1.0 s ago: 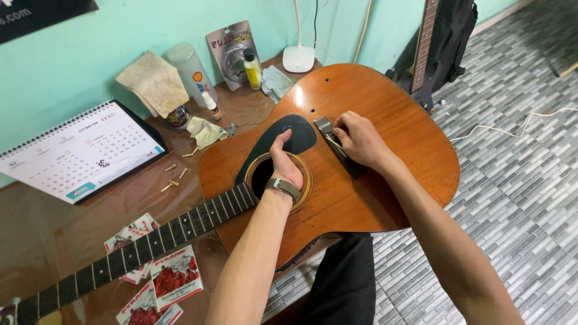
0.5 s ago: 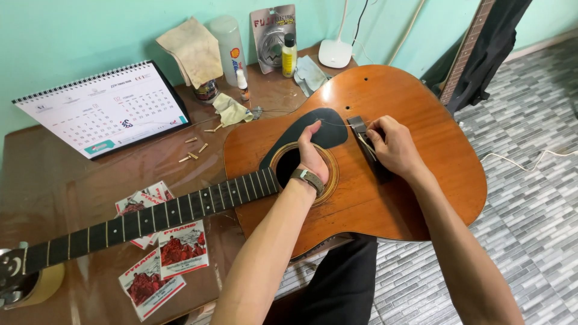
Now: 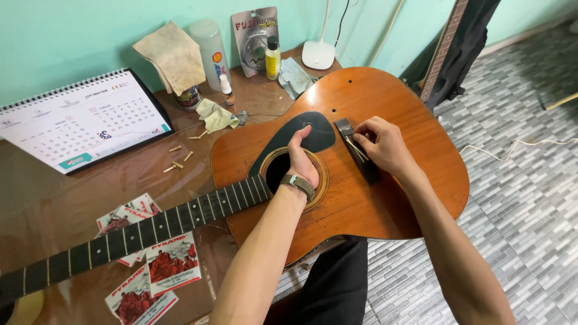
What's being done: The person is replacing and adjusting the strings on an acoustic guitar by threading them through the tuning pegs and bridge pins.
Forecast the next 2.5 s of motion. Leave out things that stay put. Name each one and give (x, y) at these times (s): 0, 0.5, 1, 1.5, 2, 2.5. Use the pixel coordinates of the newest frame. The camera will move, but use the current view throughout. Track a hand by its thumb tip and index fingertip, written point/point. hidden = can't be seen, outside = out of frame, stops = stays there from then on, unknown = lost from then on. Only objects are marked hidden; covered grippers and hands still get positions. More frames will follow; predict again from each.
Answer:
thin metal guitar string: (352, 135) (351, 133) (352, 132) (350, 127) (359, 126) (352, 117)
right hand: (356, 138)/(357, 134) (354, 132)/(355, 132) (356, 128)/(358, 129) (354, 118)/(353, 119) (358, 110)/(357, 111) (354, 98)/(353, 99)

